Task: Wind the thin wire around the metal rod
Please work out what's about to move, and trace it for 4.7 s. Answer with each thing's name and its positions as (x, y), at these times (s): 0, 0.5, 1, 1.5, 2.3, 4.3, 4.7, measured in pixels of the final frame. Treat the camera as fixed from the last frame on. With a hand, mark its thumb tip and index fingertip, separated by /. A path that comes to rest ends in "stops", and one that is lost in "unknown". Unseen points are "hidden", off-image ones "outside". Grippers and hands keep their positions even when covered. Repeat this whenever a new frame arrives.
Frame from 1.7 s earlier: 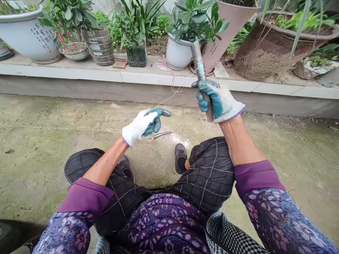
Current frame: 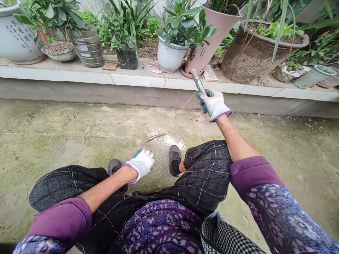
metal rod: (201, 87) (195, 85) (181, 88) (159, 99) (151, 104) (158, 114) (163, 119)
thin wire: (183, 107) (160, 92) (157, 95) (153, 98) (148, 101) (153, 115) (161, 119)
left hand: (152, 167)/(153, 164) (139, 149)/(141, 144) (140, 141)/(145, 131) (161, 105)/(160, 103) (154, 106)/(152, 103) (157, 122)/(157, 124) (158, 126)/(159, 127)
right hand: (198, 96)/(199, 97) (193, 94)/(195, 97) (180, 97)/(182, 99) (164, 105)/(164, 103) (155, 116)/(154, 114) (164, 122)/(162, 123) (168, 123)/(170, 123)

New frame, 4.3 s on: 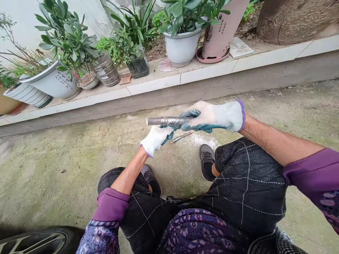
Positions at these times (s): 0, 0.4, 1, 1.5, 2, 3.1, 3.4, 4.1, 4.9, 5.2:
metal rod: (174, 121) (182, 123) (178, 140) (176, 110) (161, 119) (147, 118) (133, 119) (154, 123) (159, 123) (157, 134)
thin wire: (168, 122) (180, 123) (172, 142) (170, 111) (153, 108) (167, 119) (157, 119) (171, 109) (166, 117) (160, 134)
left hand: (175, 129)/(175, 130) (177, 132)/(179, 133) (171, 133)/(175, 133) (171, 120)/(171, 119) (163, 107)/(162, 113) (156, 107)/(160, 113) (145, 115)/(145, 115) (160, 137)/(161, 138) (162, 135)/(161, 135) (152, 138)/(153, 137)
right hand: (181, 130)/(180, 129) (188, 126)/(192, 125) (191, 141)/(191, 140) (182, 118)/(184, 117) (165, 122)/(163, 111) (173, 126)/(171, 129) (176, 124)/(174, 128) (182, 113)/(180, 116) unknown

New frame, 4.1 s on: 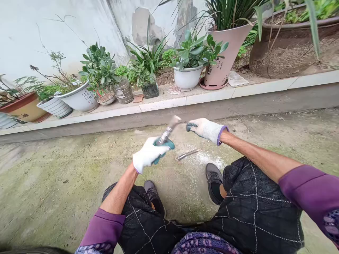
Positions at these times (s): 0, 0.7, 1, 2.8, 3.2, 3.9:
metal rod: (165, 136) (169, 136) (165, 147) hidden (166, 134) (167, 137)
thin wire: (180, 125) (175, 132) (168, 147) (184, 150) (168, 134) (169, 136)
left hand: (170, 148)/(170, 150) (171, 148)/(170, 148) (160, 151)/(162, 150) unknown

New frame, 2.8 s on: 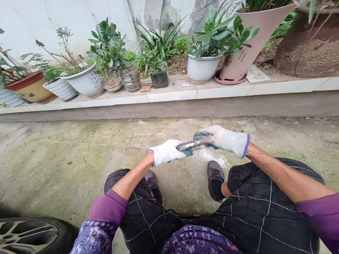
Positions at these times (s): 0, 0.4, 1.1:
thin wire: (192, 144) (177, 126) (178, 128)
right hand: (197, 139)/(196, 143) (186, 145)/(185, 150) (184, 145)/(181, 149)

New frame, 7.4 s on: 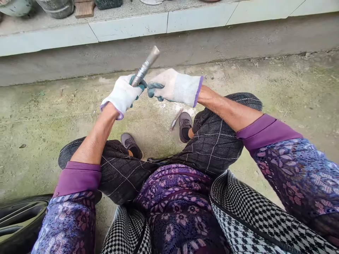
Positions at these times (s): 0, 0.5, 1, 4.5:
metal rod: (141, 74) (140, 70) (154, 97) (140, 75)
thin wire: (144, 71) (146, 67) (160, 94) (146, 70)
left hand: (142, 89)/(143, 87) (149, 92)/(152, 89) (151, 104)/(150, 105) (147, 96)/(149, 92)
right hand: (154, 94)/(154, 99) (162, 76)/(159, 79) (165, 80)/(164, 85) (157, 84)/(156, 87)

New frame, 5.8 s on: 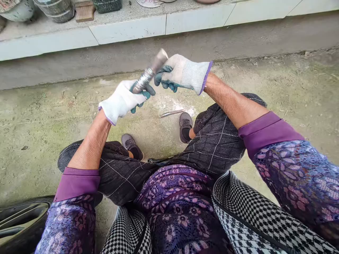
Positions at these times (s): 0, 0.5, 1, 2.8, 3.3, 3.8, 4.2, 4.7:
metal rod: (145, 79) (150, 100) (139, 81) (146, 88) (142, 92) (138, 72) (132, 37) outside
thin wire: (148, 75) (155, 98) (142, 78) (150, 86) (143, 92) (142, 67) (134, 32) outside
left hand: (148, 99)/(152, 94) (143, 104)/(142, 106) (137, 93)/(137, 90) (143, 101)/(148, 98) (140, 98)/(138, 99) (136, 86)/(138, 84) (134, 44)/(134, 53) outside
right hand: (162, 83)/(158, 86) (157, 81)/(155, 88) (149, 99)/(147, 102) (156, 84)/(153, 86) (151, 93)/(150, 95) (147, 73)/(145, 74) (137, 61)/(136, 62) (133, 73)/(130, 74)

